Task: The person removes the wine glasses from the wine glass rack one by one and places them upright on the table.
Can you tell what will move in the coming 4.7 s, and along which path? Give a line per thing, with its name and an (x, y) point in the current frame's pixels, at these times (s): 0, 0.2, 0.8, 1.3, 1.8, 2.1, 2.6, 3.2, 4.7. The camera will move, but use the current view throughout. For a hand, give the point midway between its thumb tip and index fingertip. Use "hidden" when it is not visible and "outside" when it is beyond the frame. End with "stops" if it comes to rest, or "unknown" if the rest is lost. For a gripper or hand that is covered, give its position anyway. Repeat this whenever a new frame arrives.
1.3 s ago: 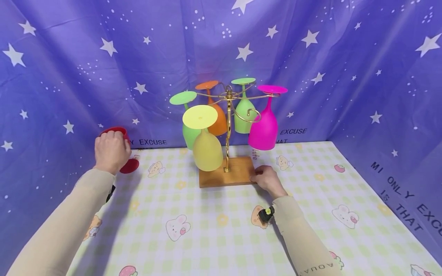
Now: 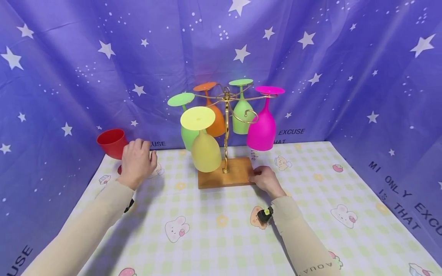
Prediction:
left hand: (156, 149) (162, 152) (185, 162) (194, 168) (200, 172) (202, 174) (204, 174) (205, 177) (204, 180)
right hand: (259, 176) (259, 176) (258, 176) (258, 177) (258, 176) (258, 176) (258, 176) (258, 176) (268, 167)

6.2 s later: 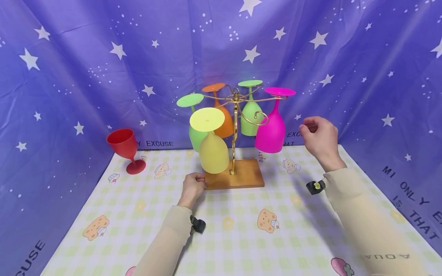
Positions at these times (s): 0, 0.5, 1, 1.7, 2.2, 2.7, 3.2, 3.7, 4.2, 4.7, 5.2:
right hand: (309, 122) (325, 99) (316, 92) (300, 93) (295, 94) (293, 96) (296, 95) (298, 97) (299, 98) stops

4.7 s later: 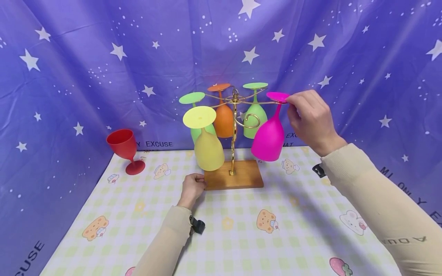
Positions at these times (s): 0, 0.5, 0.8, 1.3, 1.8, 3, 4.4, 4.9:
magenta plastic wine glass: (270, 135) (271, 136) (270, 138) (265, 133) (265, 128) (270, 122) (278, 141) (280, 149)
right hand: (298, 101) (298, 101) (296, 102) (289, 99) (283, 93) (293, 82) (314, 106) (317, 116)

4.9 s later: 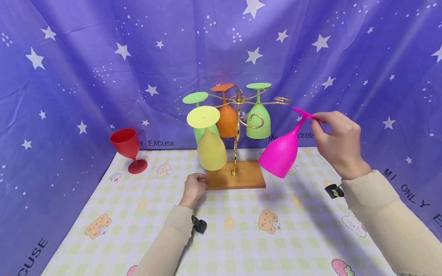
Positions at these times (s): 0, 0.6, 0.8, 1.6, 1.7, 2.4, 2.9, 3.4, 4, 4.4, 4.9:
magenta plastic wine glass: (283, 150) (274, 163) (271, 166) (259, 174) (258, 175) (256, 175) (257, 174) (257, 174) (256, 171) (253, 171) (252, 171)
left hand: (213, 181) (213, 181) (213, 182) (215, 181) (216, 181) (229, 184) (234, 188) (247, 195) (253, 194) (253, 193) (252, 190)
right hand: (321, 117) (311, 134) (306, 138) (294, 148) (294, 149) (293, 153) (295, 154) (295, 156) (294, 158) (292, 159) (291, 161)

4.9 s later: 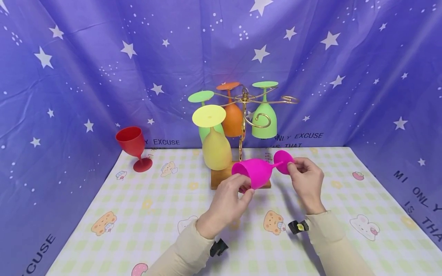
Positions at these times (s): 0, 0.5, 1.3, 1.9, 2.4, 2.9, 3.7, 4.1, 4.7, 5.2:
magenta plastic wine glass: (258, 171) (254, 171) (253, 174) (248, 181) (241, 185) (238, 185) (230, 186) (225, 188) (218, 190) (200, 184)
left hand: (258, 190) (253, 186) (250, 183) (249, 185) (246, 186) (244, 187) (236, 187) (231, 187) (223, 192) (205, 185)
right hand: (297, 162) (294, 164) (294, 165) (290, 172) (286, 176) (281, 179) (276, 180) stops

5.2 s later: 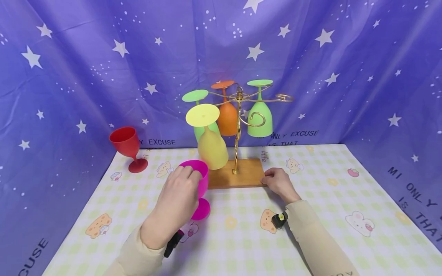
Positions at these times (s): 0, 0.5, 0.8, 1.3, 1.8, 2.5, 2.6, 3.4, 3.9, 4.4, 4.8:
magenta plastic wine glass: (195, 184) (173, 175) (164, 166) (162, 158) (159, 154) (158, 148) stops
left hand: (200, 185) (177, 177) (168, 167) (164, 158) (162, 152) (163, 147) (163, 146) (161, 145) (164, 145) (173, 146) (190, 160)

